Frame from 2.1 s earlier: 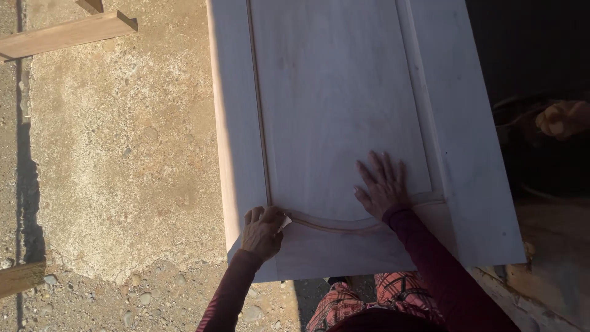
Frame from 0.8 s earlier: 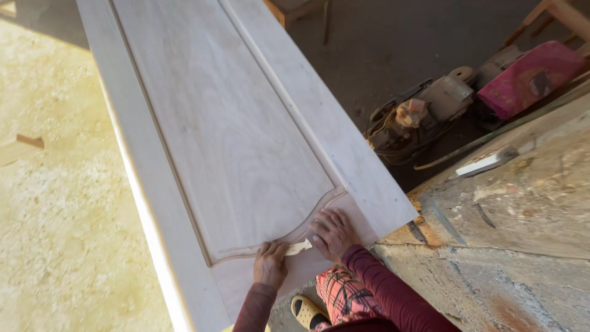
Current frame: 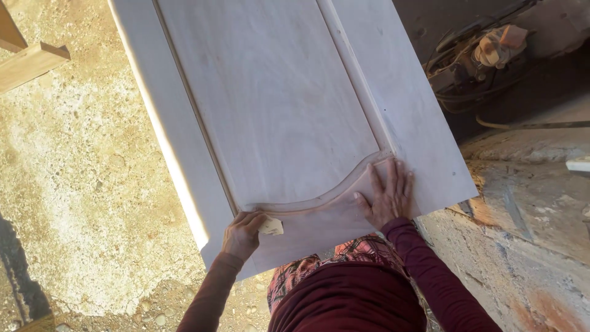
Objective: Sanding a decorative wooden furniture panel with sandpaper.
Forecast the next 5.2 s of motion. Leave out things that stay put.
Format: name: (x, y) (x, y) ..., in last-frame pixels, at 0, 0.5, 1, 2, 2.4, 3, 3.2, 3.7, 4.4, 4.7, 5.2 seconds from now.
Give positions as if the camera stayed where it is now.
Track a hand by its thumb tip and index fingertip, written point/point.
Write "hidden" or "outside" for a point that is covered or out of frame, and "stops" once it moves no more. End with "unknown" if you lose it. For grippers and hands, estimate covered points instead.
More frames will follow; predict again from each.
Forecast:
piece of sandpaper, dark red with white backing: (270, 226) (243, 255) (259, 259) (391, 190) (393, 186) (396, 185) (336, 235) (346, 225) (356, 219) (353, 224) (359, 220)
left hand: (257, 226)/(265, 216) (235, 247)/(243, 235) (251, 254)/(263, 240) (369, 188)/(382, 171) (371, 184)/(386, 165) (374, 183)/(388, 164) (327, 232)/(335, 213) (335, 224)/(344, 207) (345, 216)/(353, 198) (342, 221)/(352, 201) (350, 222)/(360, 198)
right hand: (357, 194)/(373, 164) (290, 242)/(306, 212) (379, 198)/(406, 177) (425, 164)/(455, 138) (425, 161)/(453, 135) (426, 161)/(452, 136) (427, 159)/(452, 135) (428, 157)/(453, 133) (426, 159)/(449, 135) stops

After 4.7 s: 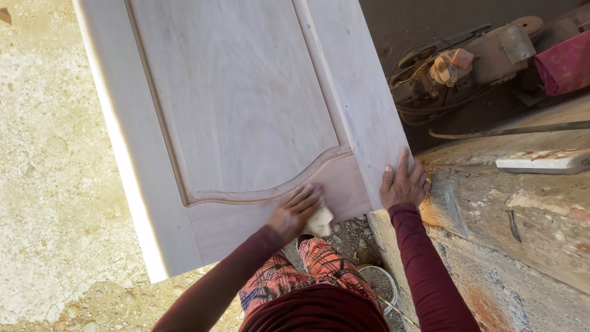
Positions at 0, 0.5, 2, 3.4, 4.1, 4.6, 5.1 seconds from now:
piece of sandpaper, dark red with white backing: (319, 221) (325, 217) (253, 243) (243, 218) (192, 192) (148, 233) (187, 185)
left hand: (309, 219)/(320, 199) (316, 220)/(327, 196) (238, 239)/(252, 224) (224, 221)/(229, 211) (192, 204)/(195, 201) (161, 238)/(162, 230) (196, 197)/(191, 196)
right hand: (388, 167)/(407, 148) (388, 167)/(407, 148) (280, 215)/(295, 189) (270, 221)/(275, 209) (237, 231)/(242, 214) (320, 183)/(323, 170) (326, 166)/(337, 150)

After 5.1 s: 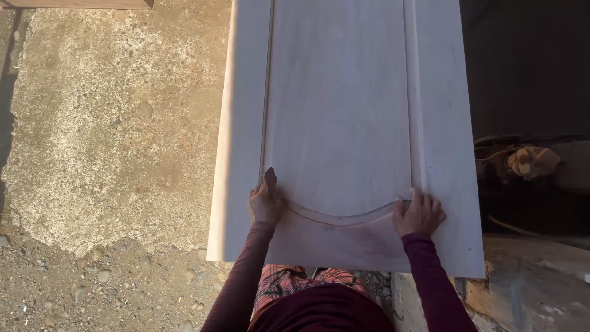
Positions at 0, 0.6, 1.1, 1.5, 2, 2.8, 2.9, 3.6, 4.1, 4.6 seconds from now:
piece of sandpaper, dark red with white backing: (270, 179) (273, 177) (282, 177) (282, 181) (292, 154) (295, 96) (293, 116) (286, 157) (290, 115) (290, 114)
left hand: (275, 192)/(271, 189) (284, 178)/(284, 172) (292, 179)/(293, 174) (286, 182)/(283, 176) (295, 156)/(285, 153) (290, 107)/(286, 106) (292, 120)/(284, 121) (290, 151)/(280, 147) (293, 117)/(283, 112) (295, 116)/(284, 112)
right hand: (399, 200)/(413, 189) (308, 184)/(308, 182) (312, 184)/(312, 184) (357, 143)/(362, 138) (355, 138)/(362, 136) (354, 127)/(364, 124) stops

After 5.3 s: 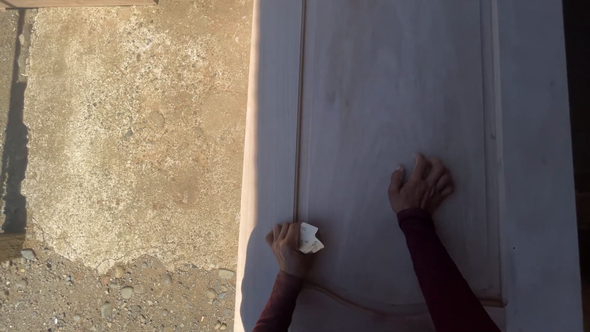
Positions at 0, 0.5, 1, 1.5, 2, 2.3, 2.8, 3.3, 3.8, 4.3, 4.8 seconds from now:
piece of sandpaper, dark red with white backing: (309, 239) (314, 143) (317, 143) (315, 148) (316, 150) (316, 195) (311, 201) (317, 137) (312, 147) (317, 152) (314, 198)
left hand: (314, 233)/(305, 228) (319, 149)/(308, 145) (321, 154)/(308, 148) (311, 156)/(306, 154) (312, 153)/(302, 145) (316, 194)/(306, 188) (316, 201)/(308, 191) (320, 149)/(309, 142) (318, 148)/(306, 142) (323, 157)/(310, 149) (319, 201)/(310, 199)
right hand: (400, 170)/(418, 160) (396, 176)/(421, 155) (397, 175)/(423, 155) (394, 175)/(420, 155) (394, 174)/(420, 154) (397, 174)/(424, 155) (396, 174)/(422, 155) (395, 173)/(421, 153) (393, 174)/(418, 154) (399, 176)/(425, 156) (378, 214)/(401, 188)

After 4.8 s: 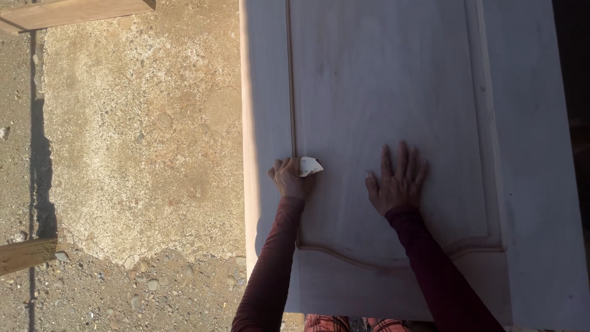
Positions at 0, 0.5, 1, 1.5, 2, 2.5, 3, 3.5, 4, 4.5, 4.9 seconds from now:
piece of sandpaper, dark red with white backing: (309, 166) (308, 168) (304, 200) (323, 223) (369, 240) (356, 236) (322, 195) (337, 140) (319, 144) (327, 215) (327, 193)
left hand: (314, 169)/(305, 167) (312, 170)/(306, 172) (311, 214)/(310, 216) (326, 225)/(316, 214) (383, 244)/(389, 239) (361, 237)/(370, 236) (327, 204)/(320, 187) (315, 152)/(310, 129) (305, 151)/(298, 129) (313, 217)/(309, 193) (313, 196)/(310, 171)
right hand: (370, 173)/(389, 146) (353, 231)/(368, 185) (364, 236)/(370, 193) (402, 245)/(413, 197) (408, 239)/(381, 232) (371, 229)/(373, 234) (428, 191)/(445, 182) (420, 191)/(444, 181) (431, 171)/(454, 160) (430, 176)/(452, 167) (432, 175)/(454, 169)

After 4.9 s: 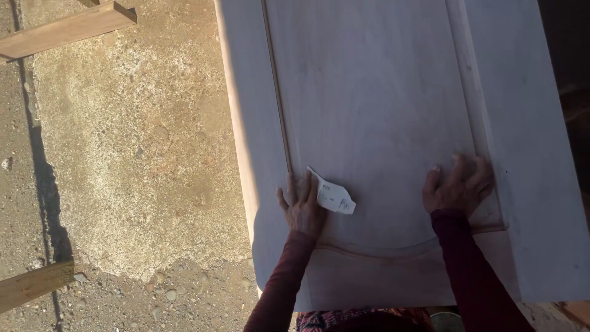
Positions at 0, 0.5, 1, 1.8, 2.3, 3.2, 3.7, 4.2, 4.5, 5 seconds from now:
piece of sandpaper, dark red with white backing: (334, 196) (333, 154) (328, 131) (339, 219) (343, 188) (337, 179) (336, 227) (337, 169) (327, 189) (330, 205)
left hand: (320, 201)/(314, 177) (321, 163)/(312, 135) (314, 139)/(306, 115) (325, 221)/(319, 200) (326, 192)/(322, 172) (327, 178)/(318, 155) (328, 220)/(322, 198) (326, 170)/(319, 145) (317, 187)/(309, 165) (317, 204)/(310, 183)

